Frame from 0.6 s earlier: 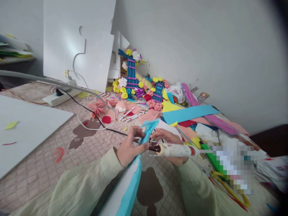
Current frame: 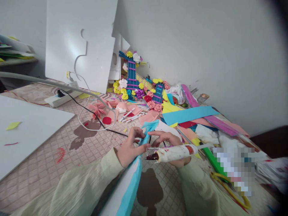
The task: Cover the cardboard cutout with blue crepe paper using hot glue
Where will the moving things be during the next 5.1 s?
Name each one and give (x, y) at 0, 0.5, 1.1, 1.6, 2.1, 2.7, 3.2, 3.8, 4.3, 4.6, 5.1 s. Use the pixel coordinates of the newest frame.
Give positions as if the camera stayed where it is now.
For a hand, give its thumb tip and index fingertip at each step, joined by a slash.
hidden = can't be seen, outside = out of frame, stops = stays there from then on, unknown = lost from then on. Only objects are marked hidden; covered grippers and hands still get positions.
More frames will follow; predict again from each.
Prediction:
cardboard cutout covered in blue crepe paper: (130, 177) (129, 178) (135, 177) (138, 179) (142, 178) (113, 173) (134, 178) (140, 188) (133, 190) (135, 188) (136, 185)
white hot glue gun: (173, 154) (173, 156) (180, 156) (192, 154) (187, 150) (187, 149) (191, 147) (192, 145) (188, 143) (187, 140) (191, 148)
left hand: (149, 145)/(142, 135) (149, 145)/(145, 138) (148, 141)/(147, 137) (145, 135)/(146, 132) (144, 136)/(147, 133) (146, 135)/(149, 134) (150, 138)/(149, 135) (152, 142)/(154, 138) (147, 140)/(149, 136) (149, 141)/(149, 136) (151, 141)/(150, 137)
right hand: (161, 158)/(158, 146) (162, 160)/(159, 148) (168, 160)/(166, 147) (178, 156)/(173, 140) (175, 153)/(169, 137) (175, 151)/(168, 138) (181, 150)/(172, 135) (182, 149)/(174, 136) (178, 142)/(169, 130) (176, 143)/(169, 132) (178, 148)/(170, 137)

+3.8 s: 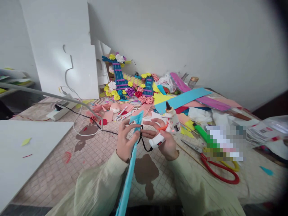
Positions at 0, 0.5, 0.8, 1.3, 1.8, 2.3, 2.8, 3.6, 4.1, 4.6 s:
cardboard cutout covered in blue crepe paper: (130, 168) (126, 170) (128, 169) (127, 166) (129, 166) (127, 164) (125, 163) stops
white hot glue gun: (168, 125) (164, 124) (165, 122) (168, 127) (162, 131) stops
left hand: (138, 131)/(141, 127) (134, 130)/(136, 126) (135, 130)/(135, 126) (137, 130)/(137, 127) (137, 130)/(137, 128) (135, 130)/(136, 128) (129, 126)/(133, 126) (137, 124)/(134, 130) (135, 125)/(133, 129) (134, 126)/(133, 128)
right hand: (160, 130)/(155, 121) (155, 125)/(149, 117) (156, 126)/(151, 119) (157, 130)/(151, 123) (153, 134)/(150, 127) (154, 135)/(151, 125) stops

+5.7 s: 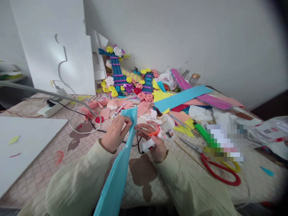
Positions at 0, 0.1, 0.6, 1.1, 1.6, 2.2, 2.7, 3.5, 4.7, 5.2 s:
white hot glue gun: (162, 128) (163, 128) (171, 127) (159, 136) (156, 135) (159, 133) (162, 132) (161, 129) (163, 125) (162, 122)
left hand: (130, 124)/(130, 126) (130, 123)/(130, 125) (130, 123)/(131, 125) (129, 123)/(130, 125) (129, 123)/(130, 125) (130, 128)/(131, 124) (133, 133)/(131, 124) stops
right hand: (151, 135)/(148, 124) (151, 135)/(147, 125) (159, 138)/(156, 135) (153, 142)/(153, 143) (151, 141)/(153, 143) (153, 140)/(158, 142) (157, 139)/(160, 141) (158, 138)/(161, 140) (161, 133)/(164, 135) (162, 133)/(161, 131)

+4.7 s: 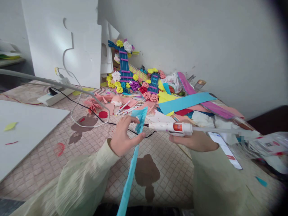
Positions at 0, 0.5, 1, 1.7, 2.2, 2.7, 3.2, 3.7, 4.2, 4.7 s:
cardboard cutout covered in blue crepe paper: (132, 169) (132, 168) (126, 163) (126, 162) (126, 163) (131, 164) stops
thin wooden skewer: (205, 161) (205, 161) (205, 161) (192, 153) (199, 155) (163, 121) (154, 123) (155, 121) (153, 120) (156, 124)
left hand: (144, 132)/(139, 124) (143, 132)/(139, 125) (139, 130)/(135, 124) (139, 131)/(136, 126) (138, 130)/(136, 123) (141, 132)/(135, 128) stops
right hand: (171, 136)/(174, 138) (172, 135)/(170, 134) unknown

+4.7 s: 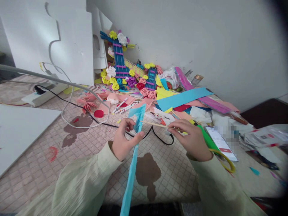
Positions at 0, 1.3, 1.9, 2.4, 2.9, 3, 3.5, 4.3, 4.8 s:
thin wooden skewer: (161, 125) (161, 133) (150, 140) (147, 146) (150, 142) (149, 141) (164, 134) (166, 124) (156, 130)
right hand: (170, 129)/(169, 129) (169, 139)/(167, 140) (153, 150)/(152, 152) (148, 158)/(148, 160) (152, 153)/(151, 155) (152, 151)/(150, 154) (171, 140)/(168, 141) (174, 129)/(173, 129) (162, 134)/(163, 137)

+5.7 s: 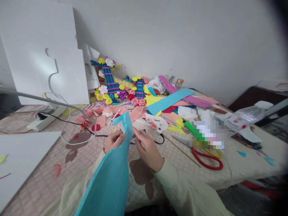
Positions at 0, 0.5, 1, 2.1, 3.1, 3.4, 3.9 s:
cardboard cutout covered in blue crepe paper: (113, 170) (119, 170) (124, 170) (125, 170) (125, 170) (145, 171) (137, 188)
left hand: (125, 134)/(119, 142) (130, 134)/(123, 142) (134, 135)/(126, 143) (134, 135)/(126, 143) (130, 135)/(127, 144) (136, 145)/(136, 145) (119, 141)/(114, 127)
right hand: (138, 140)/(130, 128) (131, 140)/(128, 128) (137, 135)/(129, 127) (134, 139)/(130, 127) (137, 136)/(132, 128) (141, 137)/(139, 128) (136, 151)/(130, 146)

